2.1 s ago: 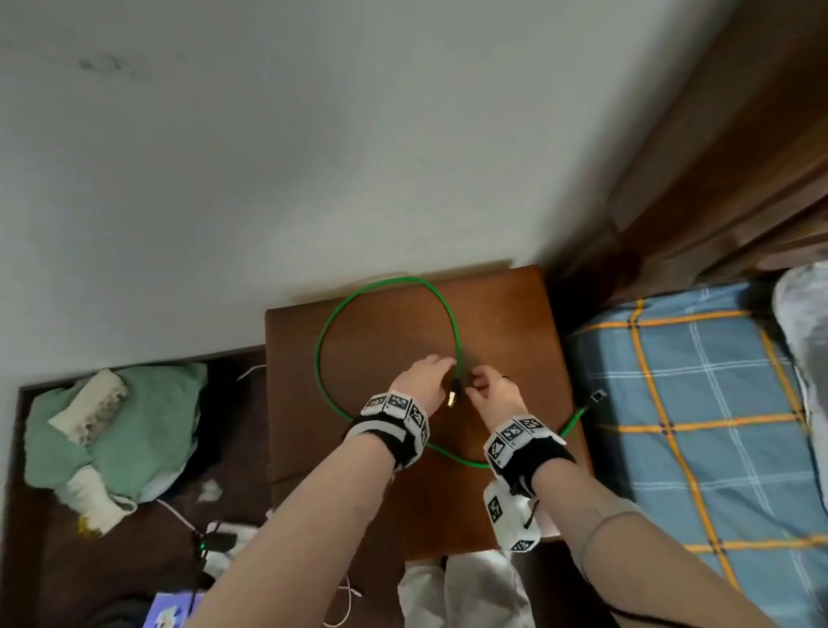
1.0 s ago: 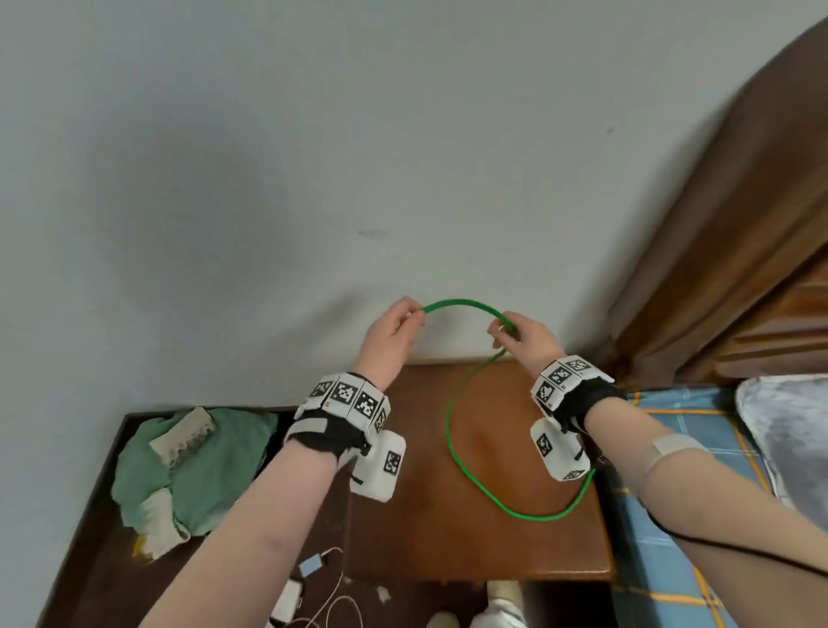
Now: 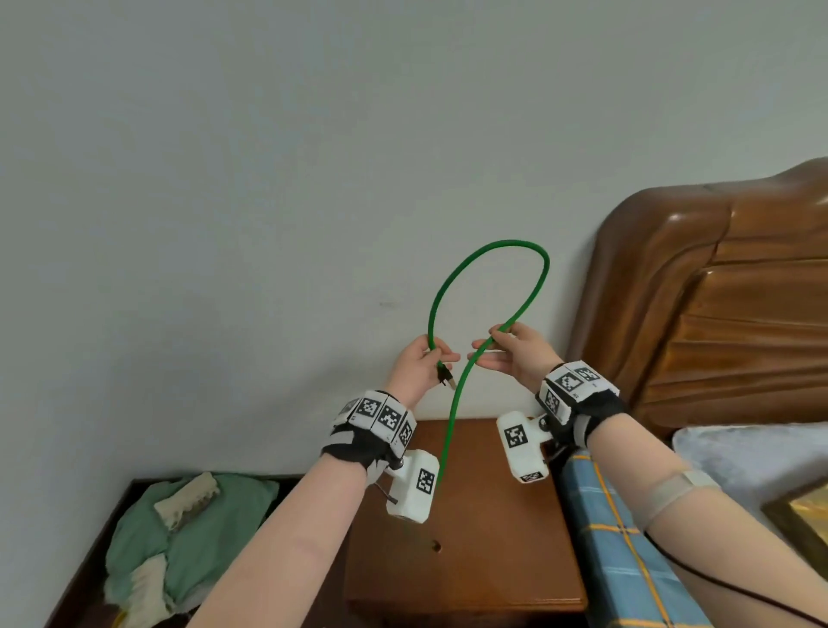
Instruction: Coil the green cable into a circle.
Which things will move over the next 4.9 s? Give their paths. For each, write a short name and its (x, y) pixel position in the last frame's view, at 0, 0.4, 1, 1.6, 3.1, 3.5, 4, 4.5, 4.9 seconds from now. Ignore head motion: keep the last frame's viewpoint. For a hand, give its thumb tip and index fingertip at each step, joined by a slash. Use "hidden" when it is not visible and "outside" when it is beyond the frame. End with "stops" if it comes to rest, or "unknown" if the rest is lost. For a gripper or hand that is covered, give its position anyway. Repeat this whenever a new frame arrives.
green network cable: (517, 315) (568, 310) (587, 359) (582, 393) (505, 406) (504, 412) (516, 434) (503, 462) (534, 402)
left hand: (439, 349)/(448, 353) (487, 356)/(494, 361) (515, 409)/(511, 379) (492, 400)/(494, 387) (399, 440)/(402, 416) (414, 419)/(415, 421) (502, 458)/(493, 433) (494, 427)/(504, 419) (495, 395)/(487, 394)
right hand: (492, 328)/(491, 331) (540, 327)/(539, 322) (589, 304)/(581, 313) (582, 359)/(589, 327) (546, 407)/(537, 415) (548, 406)/(534, 409) (517, 407)/(494, 408) (509, 404)/(484, 392) (544, 391)/(522, 395)

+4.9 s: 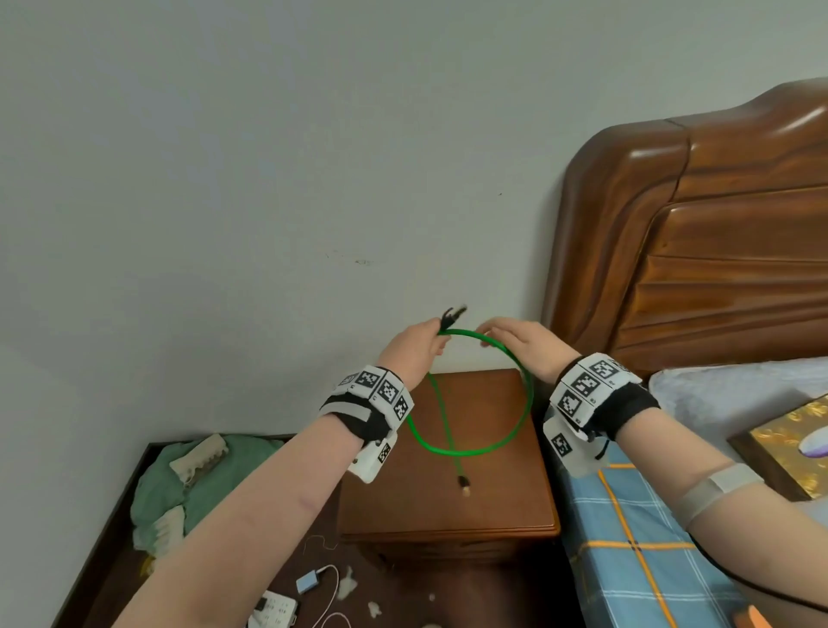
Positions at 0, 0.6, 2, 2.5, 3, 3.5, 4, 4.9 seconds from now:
green network cable: (485, 338) (453, 269) (445, 316) (450, 299) (436, 311) (425, 328) (414, 338) (440, 414)
left hand: (447, 333)/(443, 334) (390, 309)/(396, 319) (383, 333)/(388, 346) (386, 330)/(393, 344) (388, 350)/(397, 364) (357, 354)/(359, 360) (370, 358)/(374, 377) (402, 432)/(404, 422)
right hand: (493, 327)/(475, 333) (493, 396)/(479, 382) (516, 361)/(500, 361) (541, 352)/(531, 321) (483, 357)/(460, 365) (483, 337)/(472, 351) (450, 360)/(444, 375) (473, 428)/(472, 431)

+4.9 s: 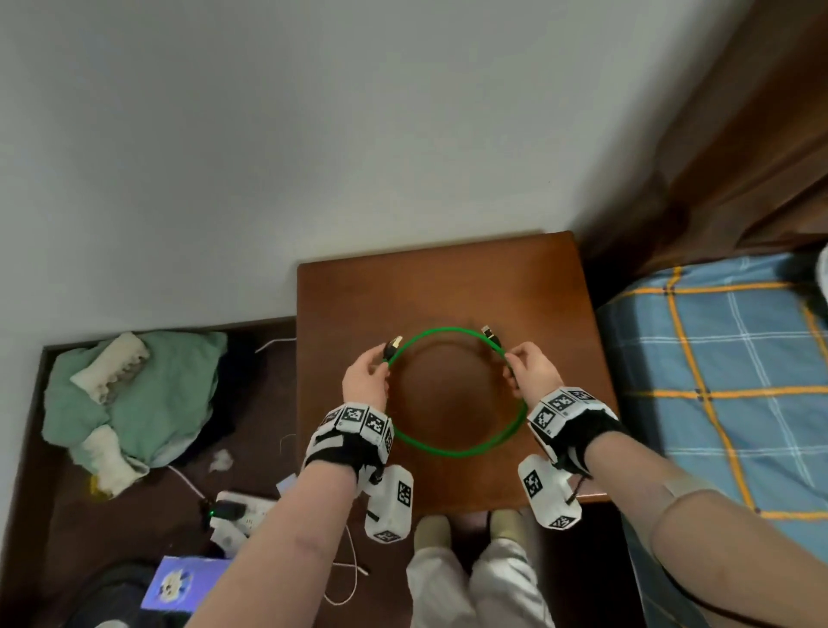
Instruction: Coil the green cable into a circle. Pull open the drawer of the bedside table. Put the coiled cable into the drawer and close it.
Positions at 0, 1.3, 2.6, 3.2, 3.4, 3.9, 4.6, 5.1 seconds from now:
green network cable: (448, 329) (438, 332) (450, 446) stops
wooden bedside table drawer: (474, 522) (474, 522) (474, 522) (474, 522) (464, 514) (465, 547) (466, 558) (467, 565)
left hand: (385, 365)/(386, 345) (389, 377)/(385, 355) (444, 498)/(444, 474) (444, 497)/(435, 481) (439, 489)/(446, 480) (426, 530)/(440, 550) (415, 627)/(435, 592) (393, 498)/(390, 476)
right hand: (508, 353)/(505, 357) (494, 361)/(494, 359) (541, 501)/(524, 495) (483, 497)/(473, 484) (476, 488)/(468, 487) (485, 533)/(476, 552) (527, 608)/(507, 591) (537, 476)/(532, 453)

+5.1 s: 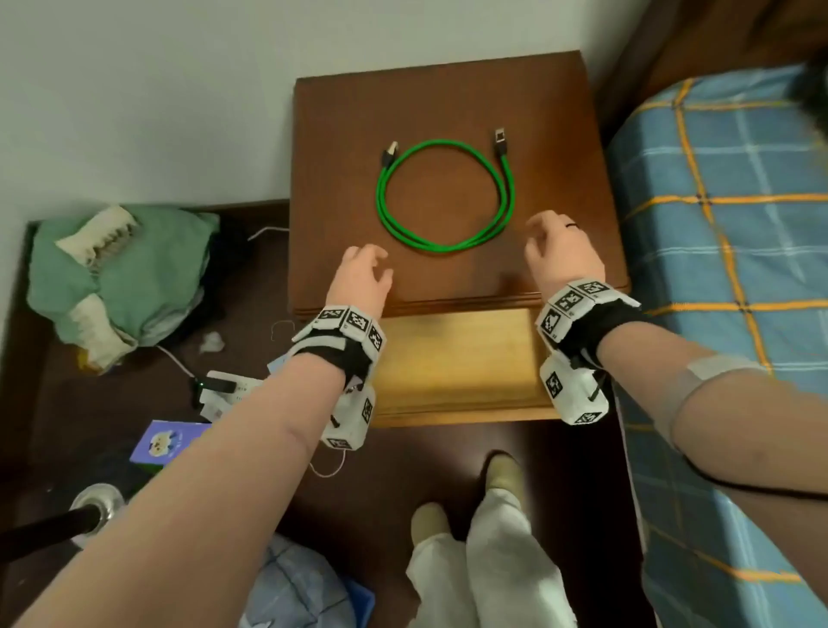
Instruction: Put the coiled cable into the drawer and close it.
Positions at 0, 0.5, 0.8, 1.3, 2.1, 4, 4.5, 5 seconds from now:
green network cable: (442, 142) (443, 131) (437, 128) (429, 198) (464, 336) (458, 312) (455, 317) (455, 318)
left hand: (387, 267)/(385, 254) (389, 186)/(367, 164) (387, 178)/(381, 156) (374, 236)/(372, 210) (407, 361)/(404, 340) (408, 352)/(398, 341) stops
right hand: (534, 234)/(530, 222) (491, 174)/(510, 142) (492, 163)/(484, 140) (487, 237)/(491, 224) (514, 358)/(520, 354) (508, 345)/(511, 333) (506, 336)/(502, 326) (513, 342)/(503, 336)

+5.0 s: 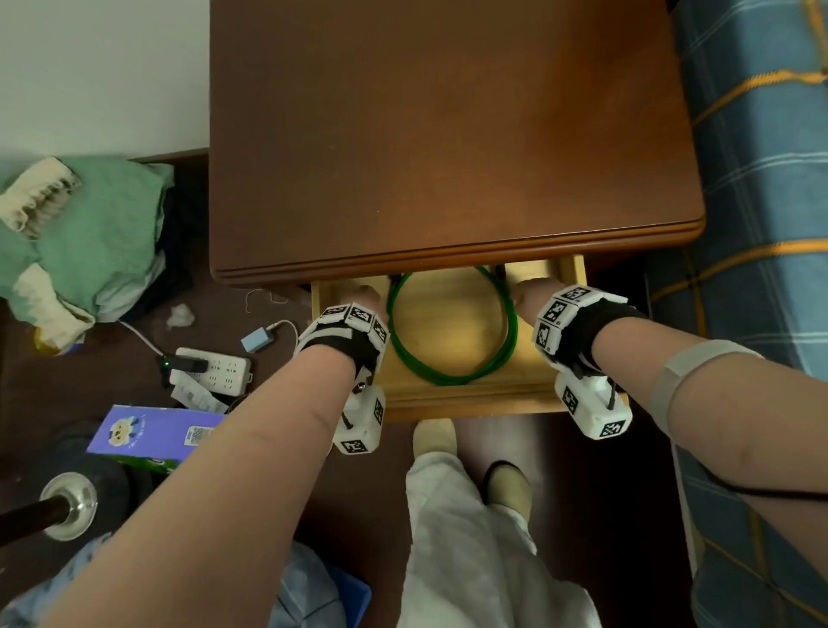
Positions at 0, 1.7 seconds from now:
wooden bedside table drawer: (450, 343) (441, 282)
left hand: (385, 319)/(376, 303) (358, 307)/(346, 292)
right hand: (526, 308)/(513, 299) (545, 285)/(522, 259)

